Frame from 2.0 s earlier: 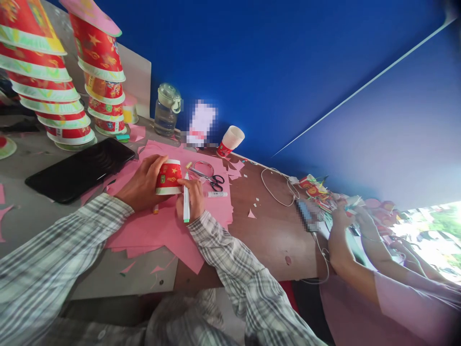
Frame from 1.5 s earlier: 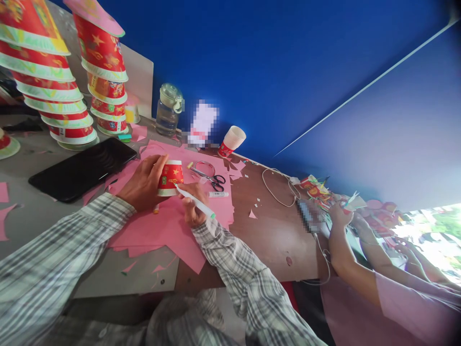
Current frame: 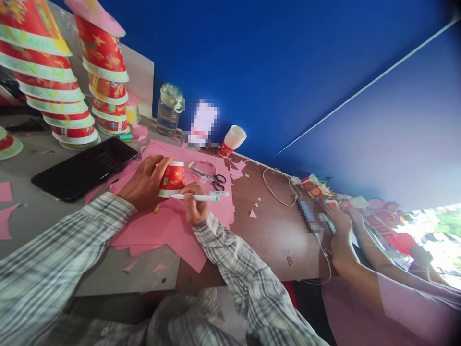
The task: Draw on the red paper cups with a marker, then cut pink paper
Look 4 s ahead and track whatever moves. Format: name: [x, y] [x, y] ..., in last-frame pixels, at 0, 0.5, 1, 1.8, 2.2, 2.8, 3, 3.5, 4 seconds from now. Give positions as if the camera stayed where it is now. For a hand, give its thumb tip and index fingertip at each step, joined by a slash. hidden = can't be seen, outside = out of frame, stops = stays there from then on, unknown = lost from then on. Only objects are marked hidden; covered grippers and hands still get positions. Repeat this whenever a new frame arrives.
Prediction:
white marker with green end: [195, 197] [201, 195] [201, 193] [204, 191] [205, 191] [207, 194] [198, 194] [190, 194] [182, 200]
right hand: [188, 193]/[182, 194] [191, 191]/[184, 193] [194, 188]/[186, 191] [199, 186]/[191, 190] [201, 184]/[192, 189] [199, 184]/[195, 178] [190, 192]/[189, 177] [187, 193]/[183, 177] [182, 189]/[174, 182]

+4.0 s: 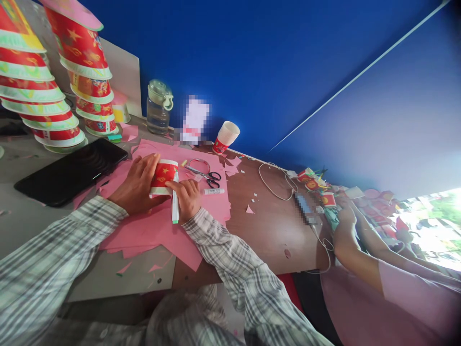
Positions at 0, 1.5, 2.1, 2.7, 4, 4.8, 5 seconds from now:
white marker with green end: [175, 200] [193, 187] stops
right hand: [175, 189]/[165, 182] [187, 185]/[176, 186] [187, 185]/[175, 186] [185, 185]/[175, 188] [189, 184]/[177, 185] stops

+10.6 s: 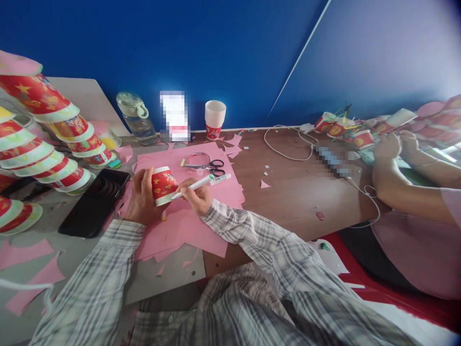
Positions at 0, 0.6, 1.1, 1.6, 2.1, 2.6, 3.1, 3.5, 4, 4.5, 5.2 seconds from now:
white marker with green end: [193, 186] [194, 185] [199, 180] [193, 188] [187, 194] [186, 198] [190, 199] [194, 181] [191, 184] stops
right hand: [182, 186]/[178, 191] [184, 183]/[179, 189] [192, 178]/[182, 177] [185, 187]/[179, 175] [181, 192]/[175, 178] [182, 190]/[173, 183] [180, 190]/[173, 183] [187, 179]/[175, 185] [183, 183]/[172, 189] [180, 186]/[171, 190] [181, 186]/[170, 192]

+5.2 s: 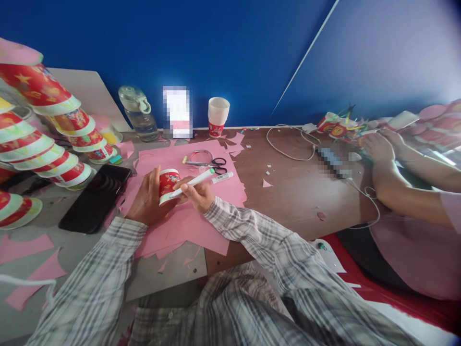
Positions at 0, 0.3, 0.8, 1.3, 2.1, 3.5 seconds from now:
right hand: [184, 184]/[173, 189] [188, 178]/[176, 186] [186, 181]/[174, 190] [187, 177]/[177, 187] [189, 173]/[182, 185] unknown

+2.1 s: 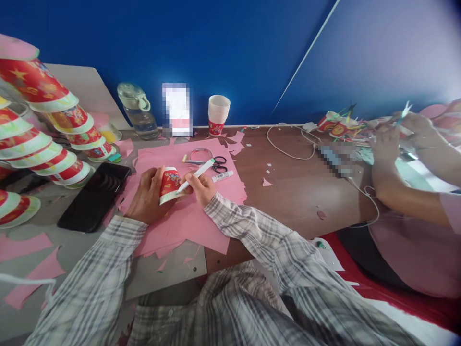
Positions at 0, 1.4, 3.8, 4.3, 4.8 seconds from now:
red paper cup with gold stars: [171, 185] [169, 182] hidden [137, 174] [138, 173]
white marker with green end: [197, 175] hidden [178, 177] [175, 181] [175, 181]

